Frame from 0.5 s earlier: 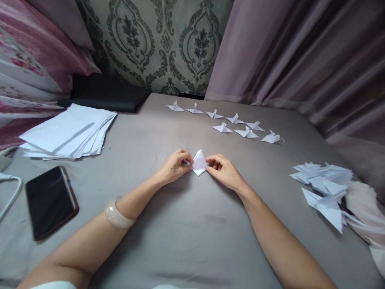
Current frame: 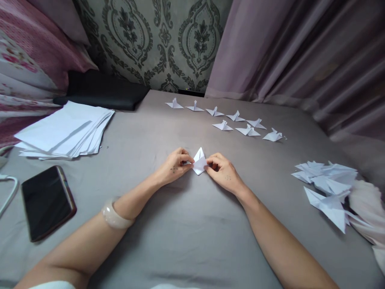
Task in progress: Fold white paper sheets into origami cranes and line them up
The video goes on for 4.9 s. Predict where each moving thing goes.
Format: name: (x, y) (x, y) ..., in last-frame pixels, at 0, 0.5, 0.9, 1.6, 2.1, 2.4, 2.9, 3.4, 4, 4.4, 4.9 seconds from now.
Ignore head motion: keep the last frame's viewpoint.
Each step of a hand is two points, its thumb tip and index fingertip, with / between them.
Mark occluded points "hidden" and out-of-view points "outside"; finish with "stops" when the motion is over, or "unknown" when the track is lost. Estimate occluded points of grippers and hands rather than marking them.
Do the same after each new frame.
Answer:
right hand: (207, 168)/(204, 166) (212, 171)/(201, 171) (207, 167)/(206, 166) (207, 167)/(207, 169) (207, 170)/(202, 170) (209, 173)/(202, 173) (209, 168)/(208, 166) (209, 171)/(203, 170) (209, 168)/(206, 169) stops

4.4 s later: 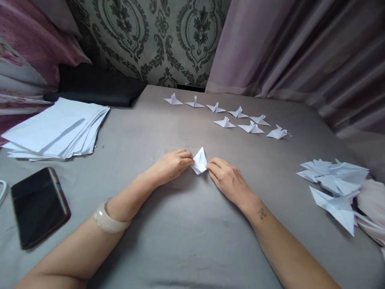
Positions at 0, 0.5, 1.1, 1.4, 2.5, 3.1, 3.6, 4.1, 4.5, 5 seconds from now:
white paper origami crane: (200, 161) (200, 164) (202, 162) (202, 165) (201, 168) (201, 169) (200, 169) (201, 169) (203, 171) (193, 180)
left hand: (191, 164)/(195, 168) (198, 165)/(191, 165) (196, 160)/(194, 159) (192, 161)/(196, 162) (193, 164)/(192, 166) (195, 169)/(202, 168) (188, 171)/(194, 173) (199, 167)/(194, 163) (197, 170)/(190, 166) (184, 190)/(183, 175)
right hand: (212, 170)/(206, 172) (204, 167)/(209, 171) (209, 163)/(206, 161) (215, 166)/(206, 163) (208, 165)/(208, 170) (208, 167)/(199, 163) (215, 174)/(204, 173) (219, 165)/(213, 164) (218, 173)/(214, 168) (196, 179)/(194, 172)

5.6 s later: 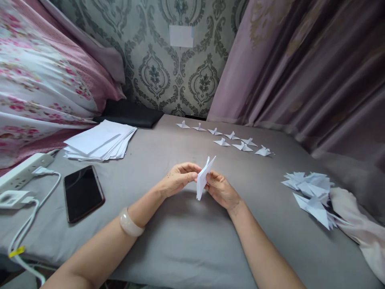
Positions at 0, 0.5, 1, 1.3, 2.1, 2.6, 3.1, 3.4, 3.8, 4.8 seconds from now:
left hand: (198, 175)/(201, 171) (201, 176)/(201, 174) (203, 179)/(202, 171) (202, 176)/(200, 175) (207, 181)/(204, 174) (204, 177)/(202, 178) (208, 182)/(207, 174) (203, 174)/(200, 175) (196, 178)/(197, 172) (195, 178)/(194, 182)

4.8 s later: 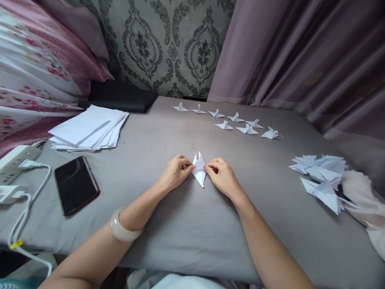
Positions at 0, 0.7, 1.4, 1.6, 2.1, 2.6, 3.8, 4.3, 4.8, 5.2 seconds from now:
left hand: (194, 166)/(194, 169) (195, 169)/(192, 172) (193, 173)/(199, 175) (192, 179)/(197, 180) (194, 173)/(191, 181) (197, 171)/(195, 172) (199, 167)/(201, 167) (191, 172)/(195, 175) (193, 169)/(190, 173) (192, 169)/(189, 173)
right hand: (206, 167)/(204, 170) (206, 167)/(204, 170) (205, 169)/(198, 168) (205, 174)/(195, 170) (216, 173)/(205, 175) (206, 173)/(204, 159) (207, 168)/(204, 166) (206, 174)/(201, 175) (202, 169)/(203, 174) (202, 169)/(204, 174)

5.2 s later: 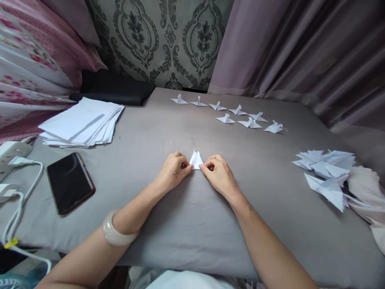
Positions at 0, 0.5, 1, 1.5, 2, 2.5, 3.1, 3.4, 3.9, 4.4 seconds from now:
white paper origami crane: (196, 161) (196, 159) (196, 161) (195, 162) (198, 169) (207, 163) (209, 163) (209, 165) (210, 162) (209, 161)
left hand: (192, 166)/(189, 169) (193, 173)/(197, 174) (184, 173)/(192, 175) (189, 167)/(190, 163) (191, 170)/(194, 168) (212, 164)/(209, 162) (211, 161)/(206, 165) (211, 164)/(212, 162) stops
right hand: (201, 165)/(204, 171) (205, 168)/(197, 167) (201, 167)/(200, 168) (205, 170)/(201, 168) (203, 176)/(203, 166) (213, 163)/(211, 165) (214, 160)/(214, 161) (216, 158)/(214, 161) (216, 156)/(216, 160) (214, 158)/(215, 164)

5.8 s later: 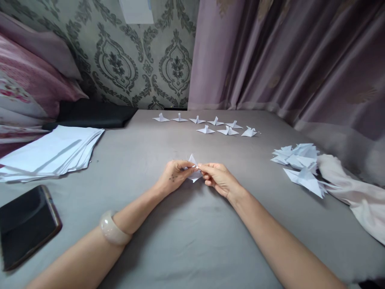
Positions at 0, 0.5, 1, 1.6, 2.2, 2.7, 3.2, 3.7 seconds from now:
left hand: (197, 169)/(198, 171) (194, 166)/(196, 168) (186, 168)/(185, 162) (184, 167)/(185, 161) (193, 168)/(193, 168) (195, 168)/(195, 169) stops
right hand: (197, 165)/(202, 170) (201, 163)/(202, 167) (202, 163)/(201, 166) (194, 171)/(192, 170) (200, 168)/(197, 166) (201, 169)/(197, 168) (197, 164)/(195, 171) (198, 166)/(199, 170)

